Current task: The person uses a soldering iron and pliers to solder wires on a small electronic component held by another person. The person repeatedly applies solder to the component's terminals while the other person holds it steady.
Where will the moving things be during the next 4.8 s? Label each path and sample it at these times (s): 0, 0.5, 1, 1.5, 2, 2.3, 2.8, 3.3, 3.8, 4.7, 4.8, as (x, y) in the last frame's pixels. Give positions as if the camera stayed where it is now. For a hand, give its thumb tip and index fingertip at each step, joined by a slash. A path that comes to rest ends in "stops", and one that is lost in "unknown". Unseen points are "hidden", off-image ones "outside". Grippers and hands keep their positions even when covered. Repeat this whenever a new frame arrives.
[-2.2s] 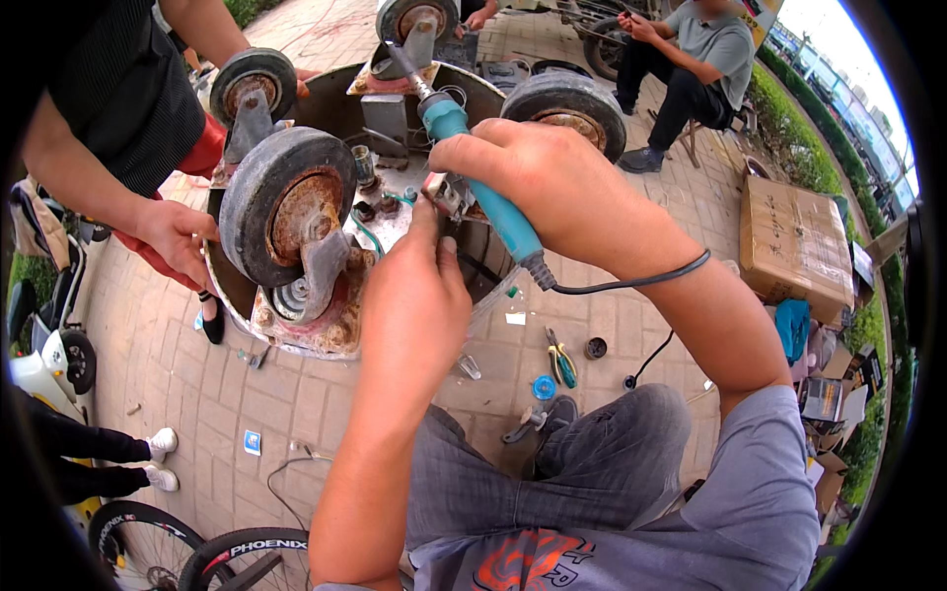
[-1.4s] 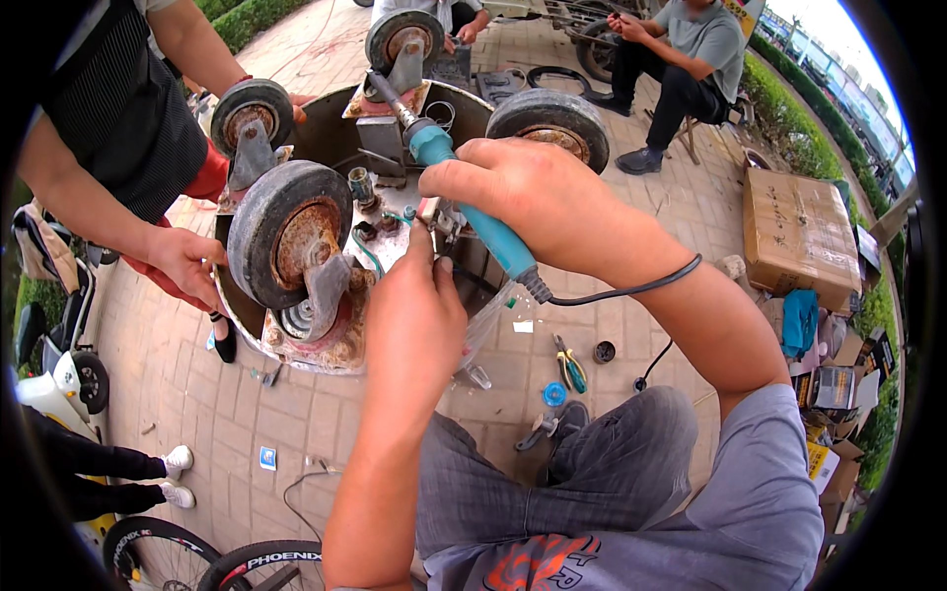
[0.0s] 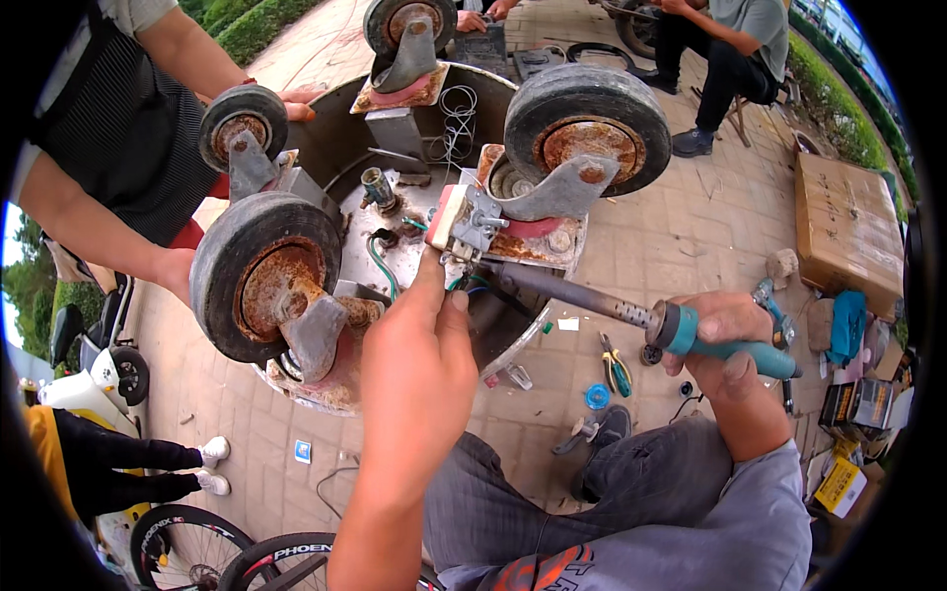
teal soldering iron: (678, 328) (657, 285) (659, 293) (649, 339) (742, 308) (792, 332) (785, 357) (780, 358) (778, 349) stops
small metal and white switch component: (465, 223) (466, 223) (465, 223) (465, 224) (463, 228) (452, 264) (464, 224) (458, 208) (460, 212) (469, 220) (466, 221)
left hand: (453, 303)/(437, 260) (453, 299)/(443, 256) (458, 305)/(444, 259) (457, 300)/(444, 256) (483, 304)/(444, 258) (470, 285)/(422, 257) (442, 225)/(432, 223) (452, 217)/(437, 199) (492, 242)/(413, 194) (494, 259)/(451, 197) (478, 259)/(446, 195)
right hand: (744, 377)/(698, 323) (719, 276)/(668, 267) (709, 299)/(678, 266) (672, 369)/(674, 341) (781, 351)/(768, 295) (828, 375)/(813, 319) (821, 397)/(809, 343) (817, 395)/(802, 342) (816, 388)/(799, 337) (815, 379)/(798, 332) (815, 379)/(797, 333)

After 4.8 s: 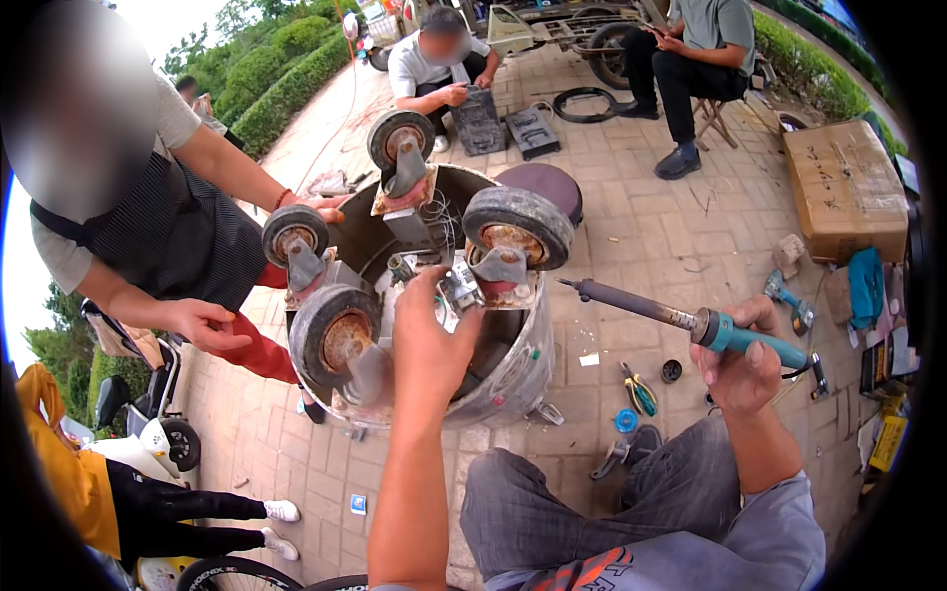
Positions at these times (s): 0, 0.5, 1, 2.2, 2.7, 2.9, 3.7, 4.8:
teal soldering iron: (715, 331) (717, 331) (713, 329) (709, 342) (708, 342) (710, 343) (708, 344) (841, 402)
left hand: (474, 313)/(445, 272) (461, 314)/(438, 266) (464, 315)/(437, 269) (462, 319)/(435, 296) (470, 322)/(440, 298) (468, 323)/(440, 297) (453, 379)/(445, 360) (632, 438)/(629, 427)
right hand: (759, 350)/(737, 316) (762, 350)/(741, 316) (758, 348)/(737, 314) (755, 361)/(732, 327) (755, 358)/(732, 326) (757, 359)/(733, 327) (756, 359)/(735, 326) (846, 426)/(844, 408)

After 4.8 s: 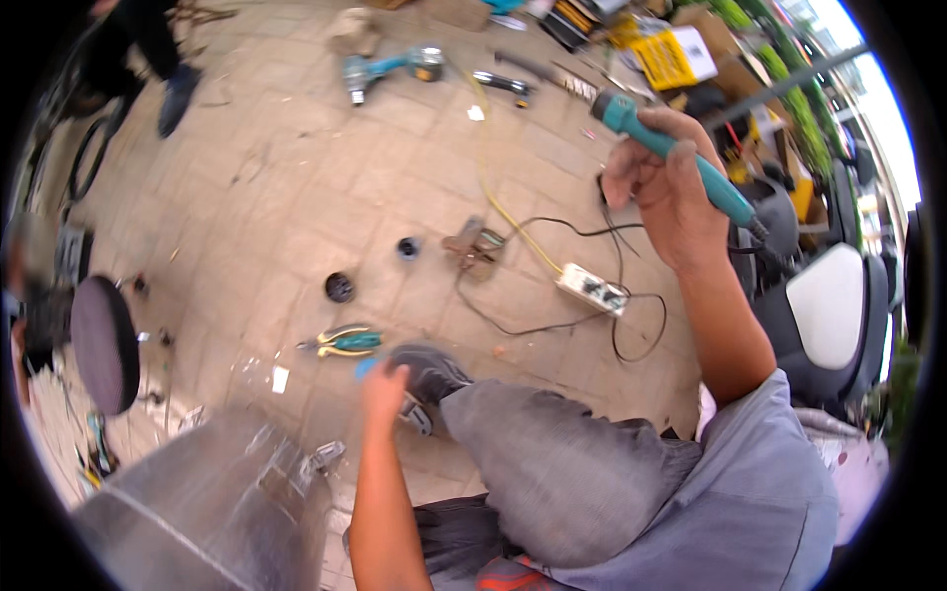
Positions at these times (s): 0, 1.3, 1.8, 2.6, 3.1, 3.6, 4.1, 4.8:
teal soldering iron: (618, 112) (242, 242) hidden outside outside stops
yellow-handled pliers: (340, 343) (356, 518) outside hidden hidden hidden hidden hidden
left hand: (400, 367)/(386, 359) (360, 553)/(326, 522) outside unknown
right hand: (683, 146)/(632, 113) (382, 382)/(304, 248) unknown

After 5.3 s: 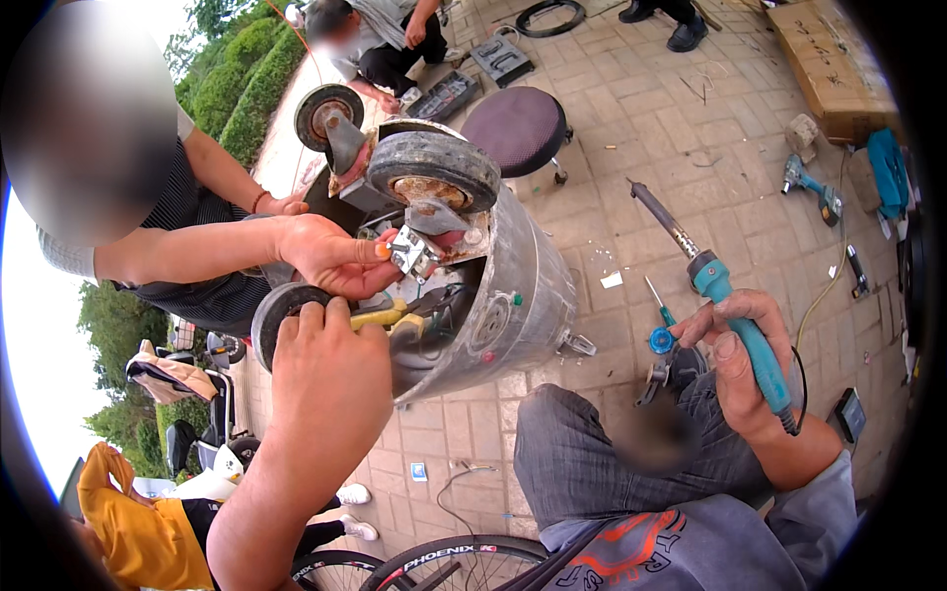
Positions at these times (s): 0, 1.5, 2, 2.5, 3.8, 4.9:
teal soldering iron: (710, 276) (677, 311) hidden hidden (641, 337) (623, 303)
yellow-handled pliers: (402, 318) (411, 341) (449, 287) (462, 286) (417, 330) (404, 339)
left hand: (367, 360)/(359, 350) (405, 405)/(392, 388) (485, 337)/(452, 325) (466, 338)/(452, 330) (420, 389)/(400, 368) (396, 393)/(387, 392)
right hand: (723, 345)/(722, 307) (776, 333)/(716, 293) unknown

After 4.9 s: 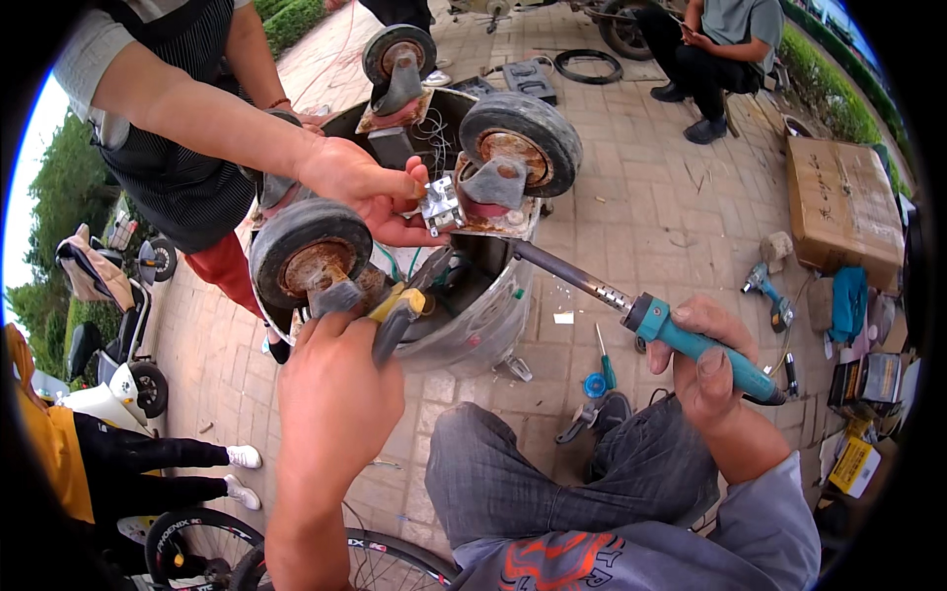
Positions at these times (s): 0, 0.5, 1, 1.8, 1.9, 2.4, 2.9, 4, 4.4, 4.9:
teal soldering iron: (648, 316) (636, 313) (633, 310) (634, 322) (634, 322) (632, 319) (633, 318) (619, 318) (623, 318) (636, 255)
yellow-handled pliers: (405, 298) (410, 289) (419, 285) (417, 286) (420, 286) (413, 292) (423, 285) (409, 307) (414, 290) (426, 291)
left hand: (379, 353)/(368, 350) (384, 342)/(371, 340) (395, 337)/(384, 334) (391, 339)/(379, 333) (392, 338)/(379, 333) (388, 348)/(380, 332) (395, 344)/(387, 323) (378, 363)/(374, 336) (382, 349)/(373, 336) (386, 354)/(376, 342)
right hand: (704, 362)/(674, 315) (689, 353)/(663, 309) (674, 354)/(659, 312) (672, 363)/(658, 322) (670, 363)/(657, 323) (669, 360)/(658, 321) (670, 365)/(661, 321) (663, 362)/(650, 314) (669, 354)/(652, 317) (679, 299)/(667, 258)

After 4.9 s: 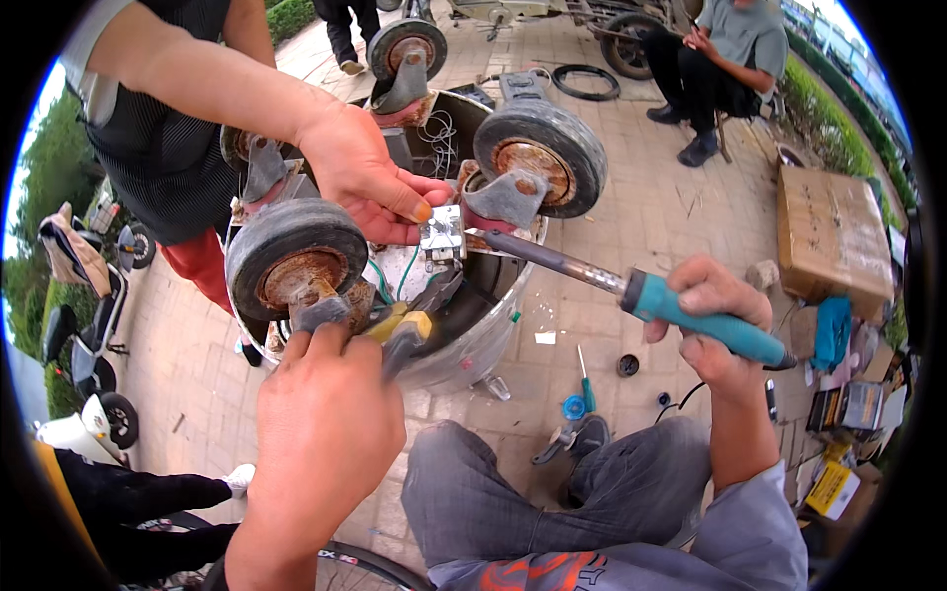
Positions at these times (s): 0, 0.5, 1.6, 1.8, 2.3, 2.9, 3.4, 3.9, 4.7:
teal soldering iron: (647, 295) (729, 275) (658, 370) (655, 369) (721, 301) (626, 267) (616, 253) (622, 253) (630, 252)
yellow-handled pliers: (410, 321) (396, 319) (351, 332) (348, 340) (410, 324) (405, 324) (401, 324) (408, 320) (410, 318)
left hand: (364, 390)/(353, 375) (361, 381)/(353, 366) (359, 377)/(334, 338) (332, 390)/(318, 354) (378, 391)/(363, 374) (373, 394)/(360, 377) (369, 391)/(355, 377) (374, 390)/(359, 376) (375, 386)/(363, 379)
right hand: (687, 343)/(680, 301) (775, 278)/(746, 243) (650, 365)/(654, 365) (645, 365)/(650, 361) (746, 305)/(731, 273) (654, 262)/(638, 238) (642, 236)/(626, 226) (647, 233)/(633, 224) (659, 232)/(642, 223)

